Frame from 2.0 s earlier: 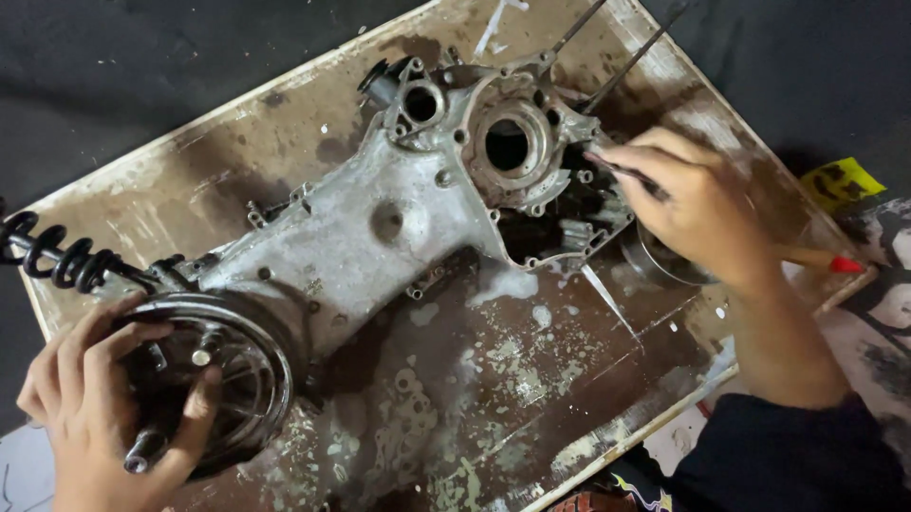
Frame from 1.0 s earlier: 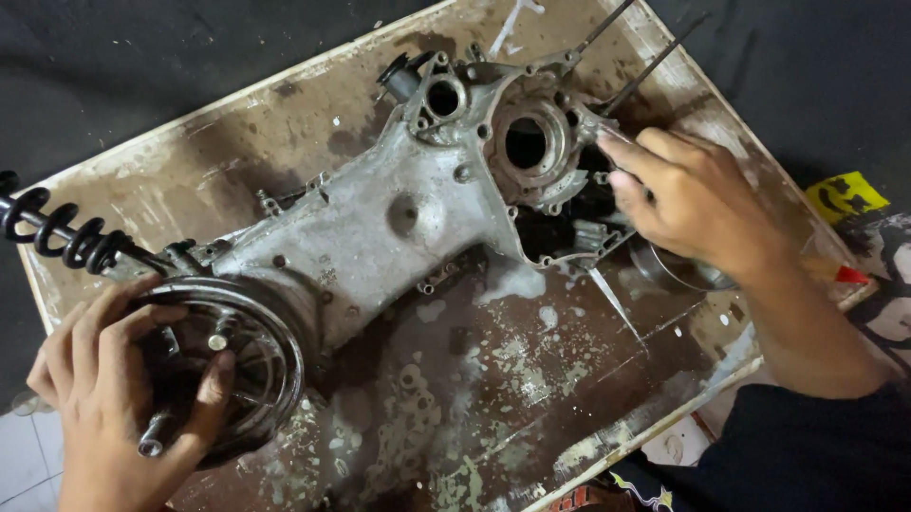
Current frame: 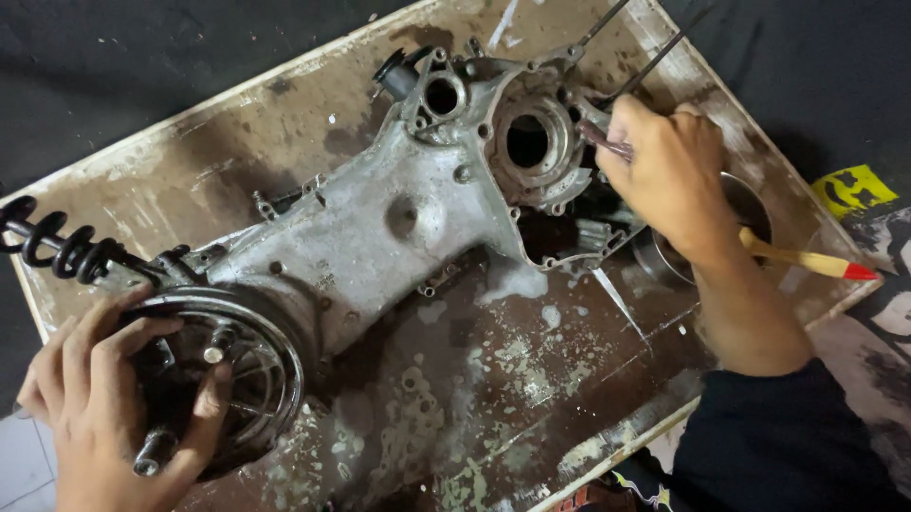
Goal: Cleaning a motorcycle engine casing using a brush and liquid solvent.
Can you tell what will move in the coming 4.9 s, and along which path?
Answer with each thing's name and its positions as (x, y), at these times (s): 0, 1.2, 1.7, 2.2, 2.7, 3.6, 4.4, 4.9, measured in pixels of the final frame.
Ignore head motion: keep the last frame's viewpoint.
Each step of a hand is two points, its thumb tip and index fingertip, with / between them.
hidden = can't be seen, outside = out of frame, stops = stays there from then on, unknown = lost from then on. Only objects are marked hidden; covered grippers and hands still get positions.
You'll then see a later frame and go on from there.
small folded piece of sandpaper: (604, 141) (588, 128) (643, 179) (624, 154) (606, 147) (639, 180) (630, 196) (633, 196)
left hand: (213, 379)/(163, 336) (204, 381)/(156, 334) (204, 381)/(163, 329) (205, 384)/(165, 334) (200, 389)/(159, 340) (190, 387)/(151, 357) (204, 382)/(163, 346) (197, 384)/(157, 355)
right hand: (604, 142)/(616, 142) (589, 127)/(603, 130) (635, 175)/(647, 175) (613, 156)/(645, 160) (598, 143)/(636, 126) (658, 215)/(637, 178) (657, 207)/(645, 206) (674, 203)/(638, 197)

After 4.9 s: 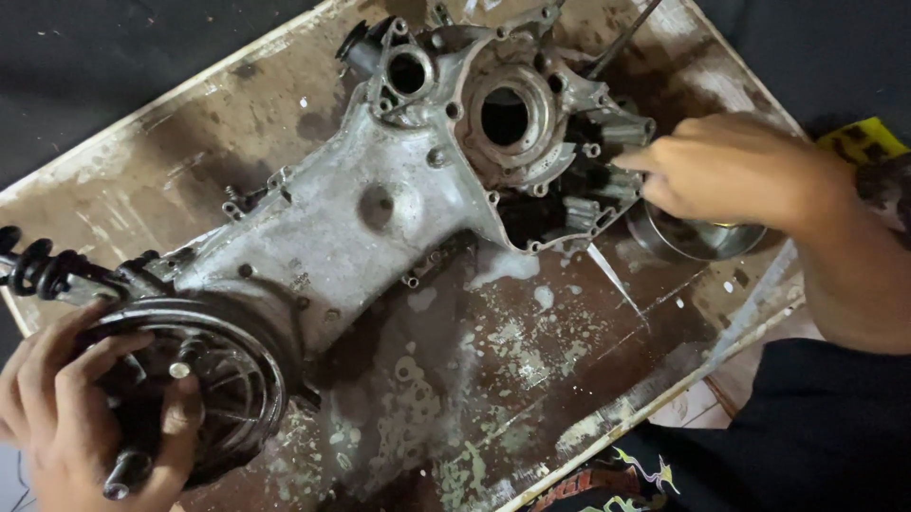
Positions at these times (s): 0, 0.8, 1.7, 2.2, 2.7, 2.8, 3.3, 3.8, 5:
small folded piece of sandpaper: (626, 168) (656, 142) (632, 129) (669, 134) (708, 158) (720, 165) (746, 181) (693, 196) (558, 106)
left hand: (174, 394)/(126, 367) (174, 392)/(125, 364) (172, 392)/(125, 365) (170, 394)/(118, 370) (189, 379)/(136, 351) (181, 383)/(125, 354) (178, 396)/(125, 365) (182, 397)/(127, 362) (179, 399)/(130, 359)
right hand: (670, 174)/(632, 169) (647, 158)/(664, 139) (616, 133)/(683, 139) (652, 140)/(702, 137) (664, 202)/(667, 194) (655, 215)/(650, 209) (729, 195)/(741, 183) (707, 209)/(703, 205) (558, 134)/(573, 123)

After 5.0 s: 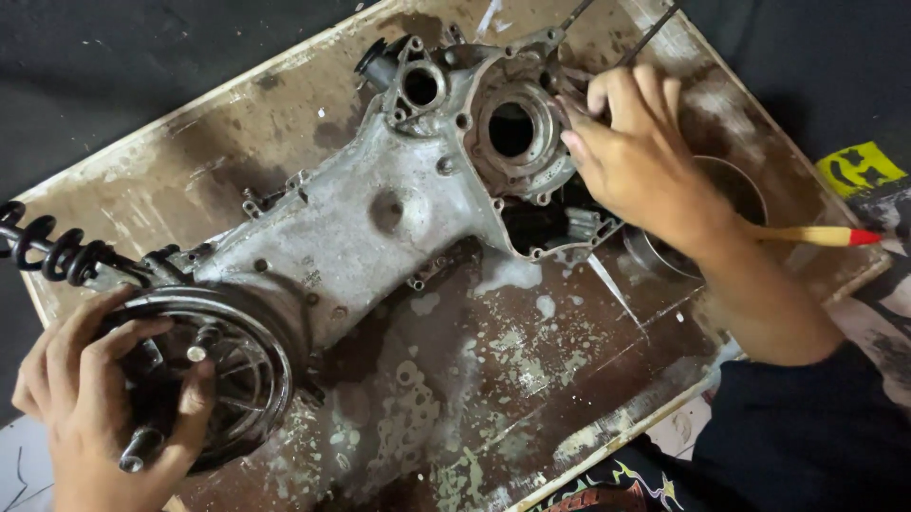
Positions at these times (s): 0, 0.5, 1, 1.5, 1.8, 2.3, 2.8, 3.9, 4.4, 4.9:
small folded piece of sandpaper: (564, 117) (586, 127) (575, 133) (593, 125) (588, 123) (519, 167) hidden (553, 212) (532, 212) (535, 208)
left hand: (199, 377)/(158, 337) (205, 378)/(161, 337) (199, 379)/(156, 341) (201, 380)/(159, 335) (201, 378)/(161, 334) (201, 381)/(162, 334) (198, 388)/(159, 335) (207, 382)/(167, 335) (208, 385)/(165, 338) (206, 395)/(163, 345)
right hand: (563, 143)/(577, 133) (570, 161)/(586, 152) (564, 161)/(572, 168) (577, 158)/(574, 136) (564, 165)/(575, 155) (525, 210)/(513, 184) (575, 185)/(551, 189) (536, 200)/(530, 186) (528, 198)/(513, 181) (517, 198)/(509, 183)

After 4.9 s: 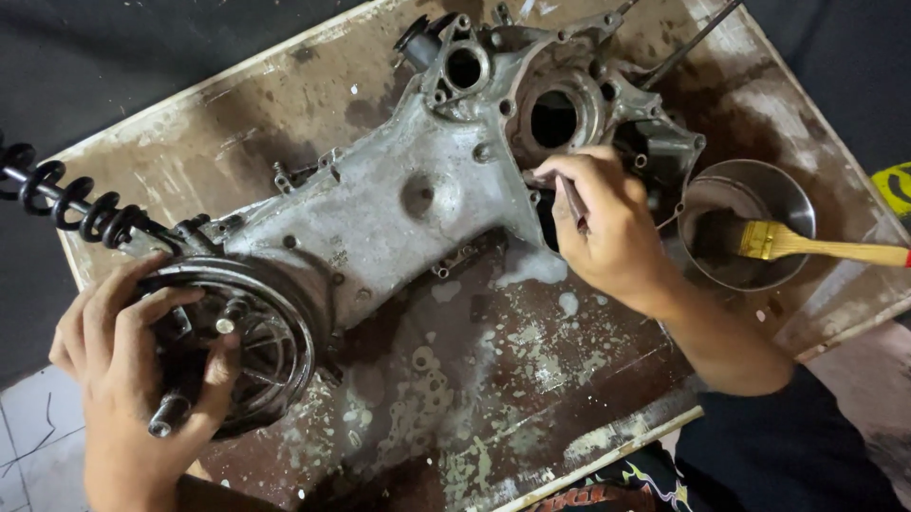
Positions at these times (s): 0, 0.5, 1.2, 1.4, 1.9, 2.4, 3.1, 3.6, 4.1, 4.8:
small folded piece of sandpaper: (569, 196) (575, 185) (552, 192) (560, 174) (570, 186) (555, 185) hidden hidden hidden (546, 240)
right hand: (552, 185)/(545, 168) (560, 182)/(546, 170) (535, 174)/(539, 157) (543, 170)/(543, 164) (540, 178)/(546, 173) (540, 170)/(552, 172) (542, 215)/(527, 216) (563, 217)/(528, 195) (541, 228)/(513, 214) (525, 216)/(517, 178)

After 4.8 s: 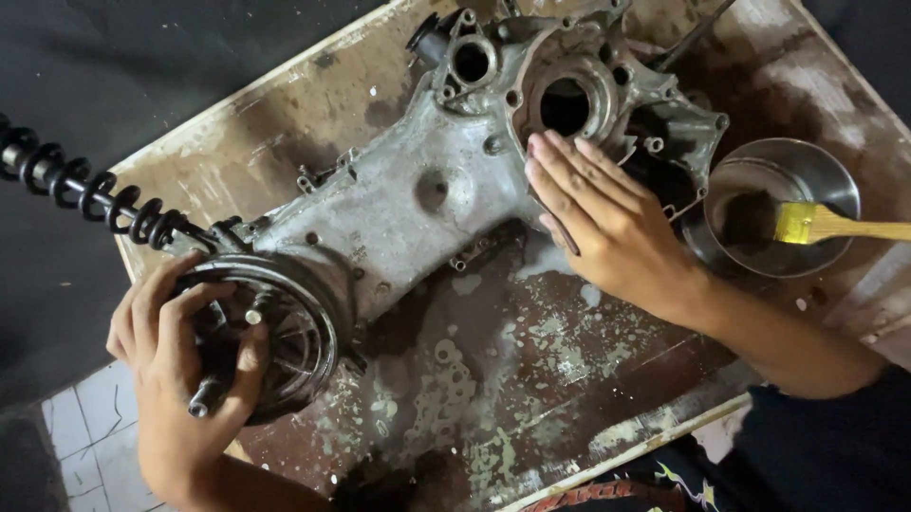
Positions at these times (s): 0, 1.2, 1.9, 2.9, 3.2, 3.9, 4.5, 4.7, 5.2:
small folded piece of sandpaper: (561, 232) (554, 269) (592, 250) (628, 230) (637, 225) (660, 212) hidden hidden hidden
left hand: (257, 340)/(220, 292) (264, 334)/(232, 288) (265, 339)/(232, 302) (260, 333)/(225, 305) (263, 336)/(229, 308) (250, 337)/(210, 314) (246, 336)/(205, 317) (246, 336)/(205, 318) (244, 341)/(204, 325)
right hand: (539, 208)/(527, 169) (547, 244)/(547, 201) (598, 278)/(597, 245) (627, 251)/(636, 214) (640, 249)/(641, 224) (651, 233)/(658, 197) (643, 238)/(650, 202) (664, 228)/(676, 191) (677, 216)/(694, 171)

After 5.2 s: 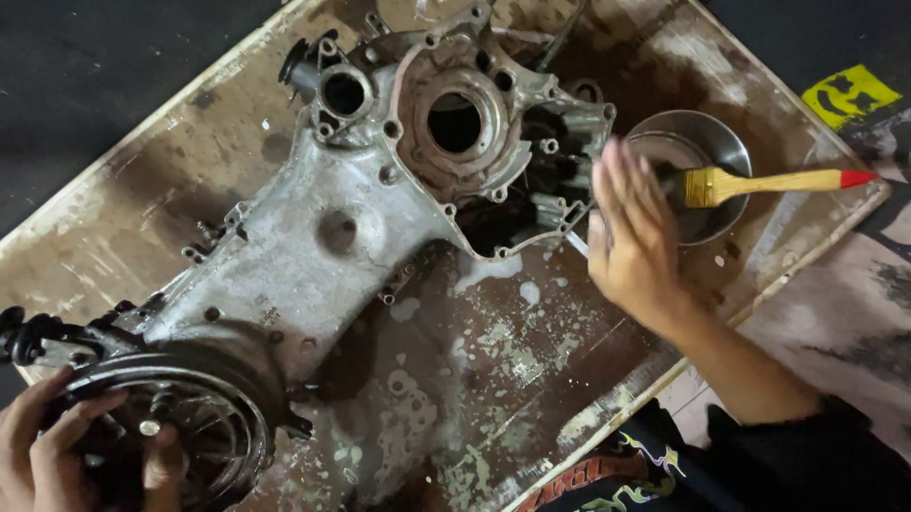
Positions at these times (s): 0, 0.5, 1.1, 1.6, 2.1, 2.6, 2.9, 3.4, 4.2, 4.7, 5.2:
small folded piece of sandpaper: hidden hidden hidden hidden (563, 279) (542, 257) (528, 242) hidden hidden hidden hidden
left hand: (159, 439)/(105, 434) (161, 435)/(108, 428) (162, 430)/(113, 413) (162, 445)/(112, 417) (165, 443)/(112, 415) (155, 453)/(106, 406) (154, 456)/(104, 412) (162, 445)/(112, 410) (167, 437)/(114, 408) (167, 437)/(115, 406) (144, 448)/(55, 412)
right hand: (593, 206)/(596, 161) (594, 175)/(596, 123) (595, 183)/(595, 131) (537, 267)/(528, 235) (551, 261)/(546, 222) (489, 238)/(474, 203) (515, 219)/(498, 182) (517, 225)/(500, 188) (552, 107)/(534, 69) (520, 38)/outside (447, 174)/(409, 139)

